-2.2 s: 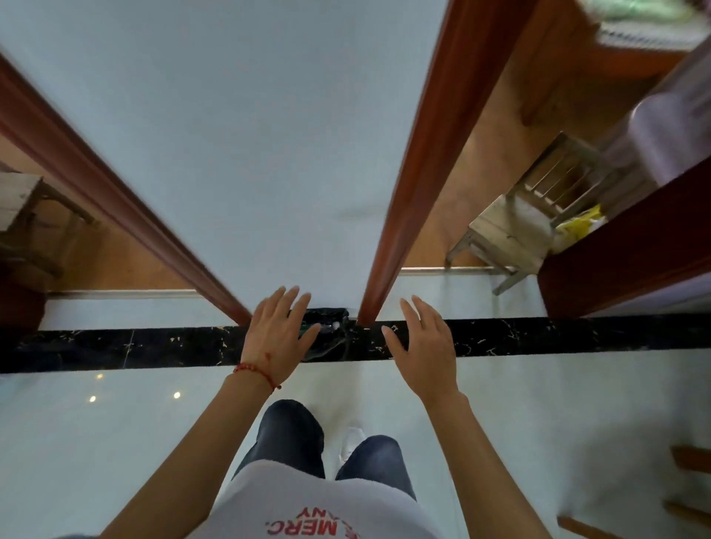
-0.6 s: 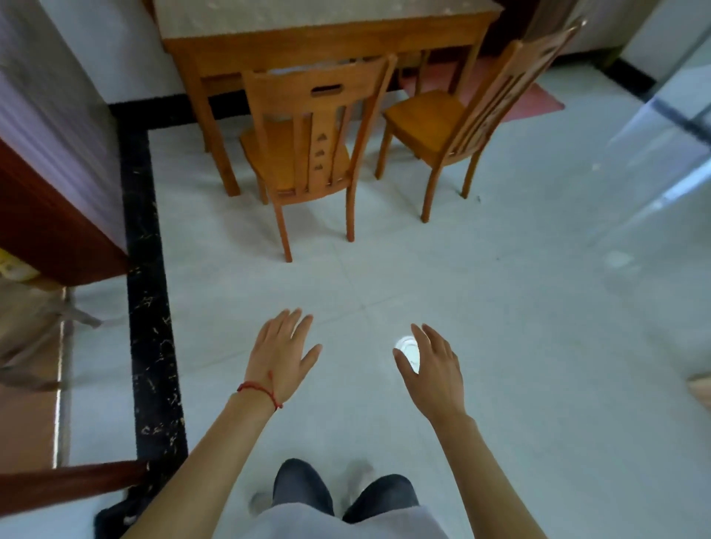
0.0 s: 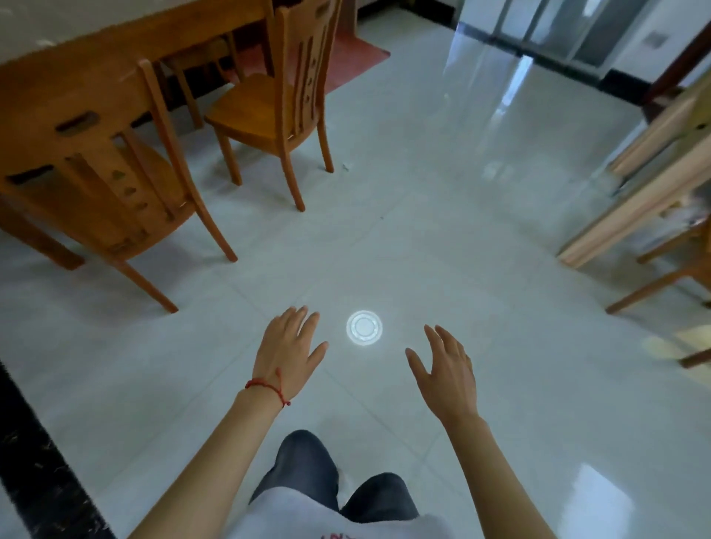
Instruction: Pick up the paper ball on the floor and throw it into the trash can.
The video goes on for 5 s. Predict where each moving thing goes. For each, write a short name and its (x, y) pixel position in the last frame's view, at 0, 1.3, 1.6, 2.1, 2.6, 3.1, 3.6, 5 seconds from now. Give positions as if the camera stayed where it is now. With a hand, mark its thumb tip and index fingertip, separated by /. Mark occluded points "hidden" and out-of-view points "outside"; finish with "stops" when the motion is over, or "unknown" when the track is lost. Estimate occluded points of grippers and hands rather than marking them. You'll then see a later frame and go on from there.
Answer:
left hand: (324, 344)/(309, 328) (496, 156)/(482, 156) (531, 123)/(514, 125) (552, 79)/(537, 85) (552, 40)/(531, 58) (529, 19)/(509, 44) (483, 18)/(467, 42) outside/(386, 6)
right hand: (409, 348)/(428, 323) (549, 183)/(564, 181) (583, 150)/(594, 149) (593, 99)/(604, 100) (588, 60)/(595, 60) (563, 19)/(554, 27) (507, 14)/(497, 20) outside

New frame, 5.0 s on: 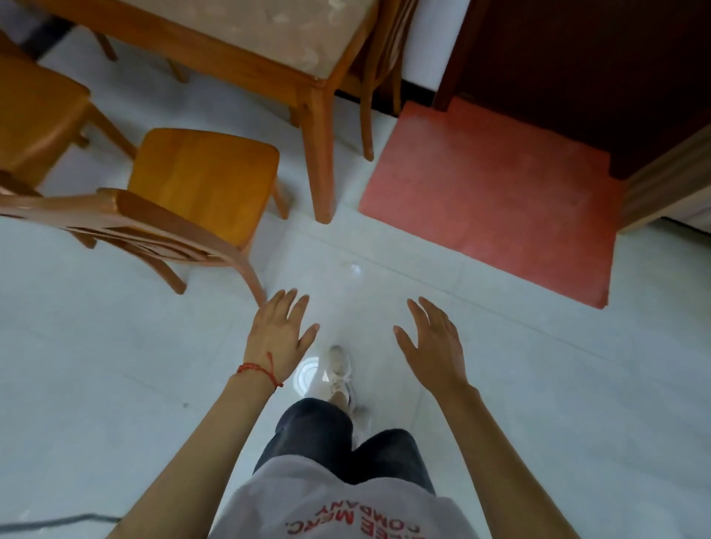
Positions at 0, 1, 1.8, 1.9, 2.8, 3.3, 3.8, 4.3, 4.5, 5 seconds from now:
crumpled white paper ball: (355, 269) (355, 269) (355, 269) (355, 269) (351, 272) (335, 285) (334, 290) (330, 292) (331, 290) (342, 281)
crumpled white paper ball: (276, 322) (276, 322) (276, 322) (276, 322) (276, 322) (276, 322) (276, 322) (285, 314) (294, 310) (308, 303)
left hand: (319, 314)/(299, 314) (313, 237)/(295, 254) (314, 284)/(303, 286) (316, 286)/(307, 288) (327, 294)/(317, 294) (297, 311)/(286, 314) (282, 316)/(269, 323) (287, 314)/(282, 315) (295, 309)/(293, 308) (309, 300)/(308, 301)
right hand: (397, 325)/(410, 297) (368, 228)/(366, 214) (352, 263)/(350, 251) (352, 264)/(350, 253) (349, 274)/(346, 268) (331, 285)/(329, 280) (329, 290)/(326, 286) (326, 292)/(324, 288) (326, 290)/(324, 286) (336, 280)/(332, 275)

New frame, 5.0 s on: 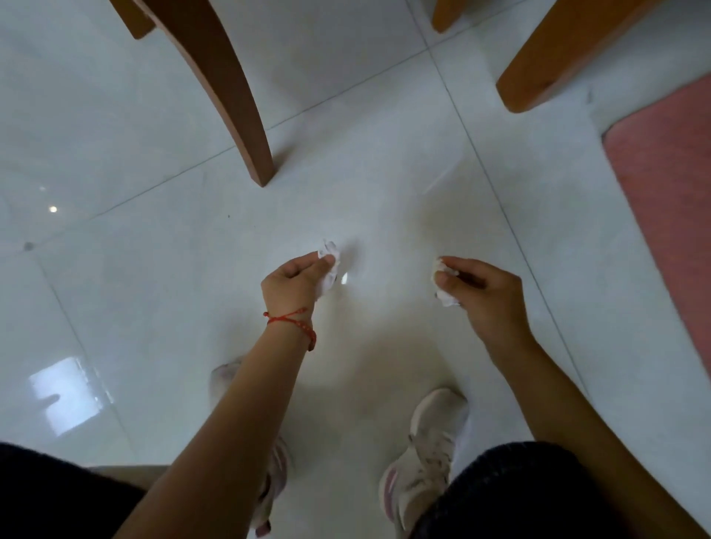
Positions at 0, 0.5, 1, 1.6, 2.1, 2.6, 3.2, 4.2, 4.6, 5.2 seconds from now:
crumpled white paper ball: (446, 283) (609, 467) hidden hidden hidden hidden hidden hidden hidden hidden
crumpled white paper ball: (328, 264) (266, 365) hidden hidden hidden hidden hidden hidden hidden hidden
left hand: (333, 261)/(331, 262) (271, 365)/(246, 393) unknown
right hand: (434, 275)/(438, 252) (549, 418)/(557, 342) unknown

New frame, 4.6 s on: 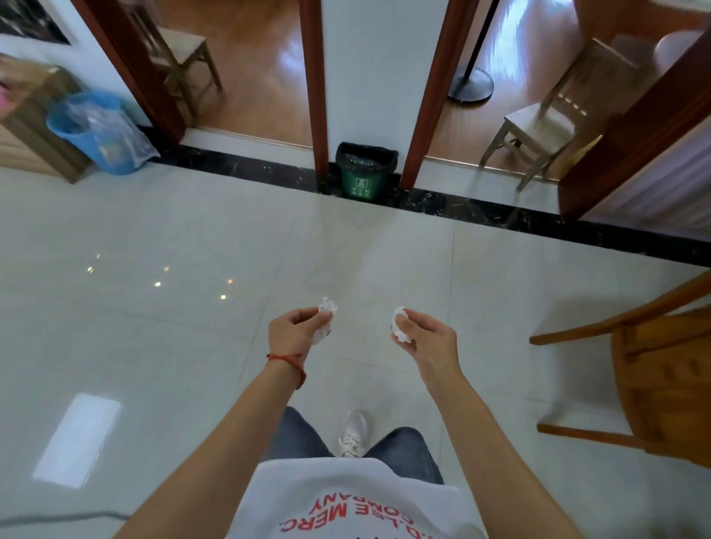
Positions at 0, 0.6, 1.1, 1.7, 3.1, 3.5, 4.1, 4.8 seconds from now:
crumpled white paper ball: (400, 325) (382, 158) (398, 102) (404, 89) (385, 131) (372, 126) (379, 101) hidden
crumpled white paper ball: (324, 317) (323, 180) (343, 131) (357, 123) (370, 152) (370, 152) (370, 152) hidden
left hand: (333, 313)/(327, 310) (328, 146)/(325, 144) (352, 88)/(349, 89) (367, 86)/(365, 85) (358, 129)/(355, 130) (355, 128)/(352, 128) (363, 96)/(356, 99) (381, 43)/(375, 39)
right hand: (396, 318)/(396, 313) (380, 152)/(383, 157) (397, 98)/(399, 104) (403, 89)/(404, 91) (385, 131)/(385, 133) (382, 128)/(382, 137) (391, 103)/(397, 104) (421, 51)/(430, 50)

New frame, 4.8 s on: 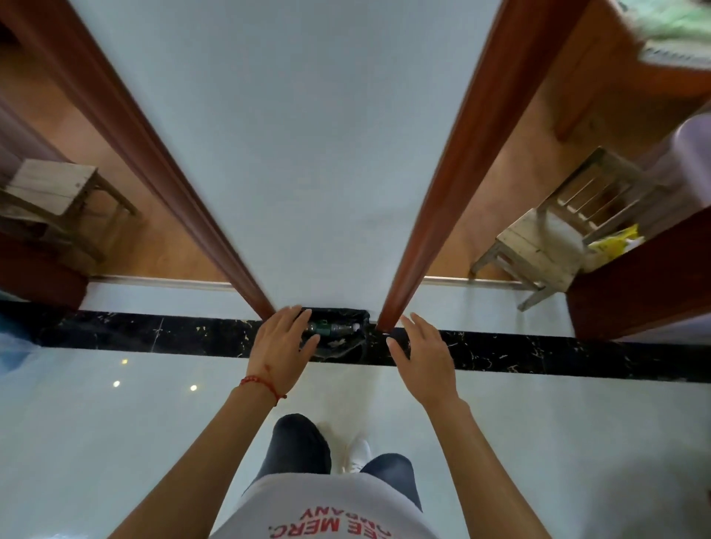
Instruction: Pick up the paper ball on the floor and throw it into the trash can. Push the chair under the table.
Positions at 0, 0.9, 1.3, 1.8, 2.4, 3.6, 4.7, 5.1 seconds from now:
left hand: (315, 333)/(306, 309) (431, 387)/(432, 355) outside outside outside outside outside outside
right hand: (389, 339)/(403, 317) (478, 472)/(514, 467) outside outside outside unknown

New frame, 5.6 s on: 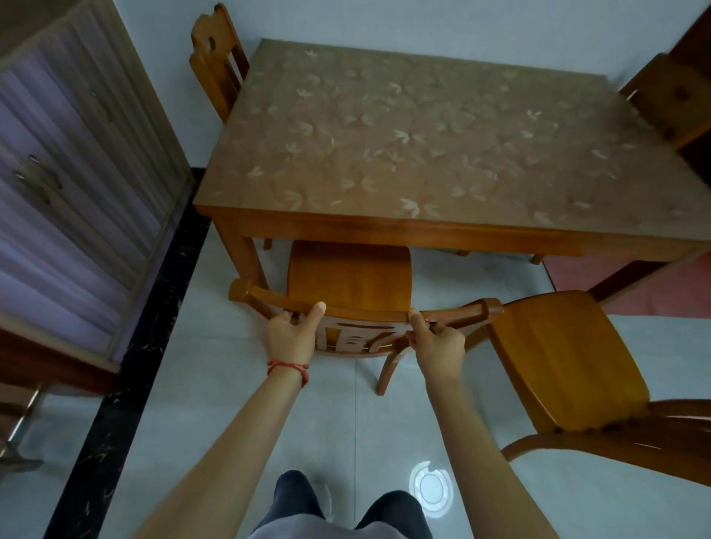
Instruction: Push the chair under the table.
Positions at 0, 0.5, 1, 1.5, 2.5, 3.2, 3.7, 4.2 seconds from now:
orange wooden dining chair: (352, 311) (355, 283) (363, 265) (363, 260) (355, 262) stops
left hand: (318, 299)/(315, 318) (326, 246)/(323, 265) (339, 214)/(337, 229) (336, 204)/(333, 221) (340, 230)/(321, 221) (404, 344)/(399, 310) (520, 476)/(526, 429) outside
right hand: (412, 310)/(409, 330) (407, 257)/(405, 278) (414, 221)/(411, 240) (410, 210)/(409, 233) (414, 235)/(419, 231) (463, 373)/(490, 356) outside outside

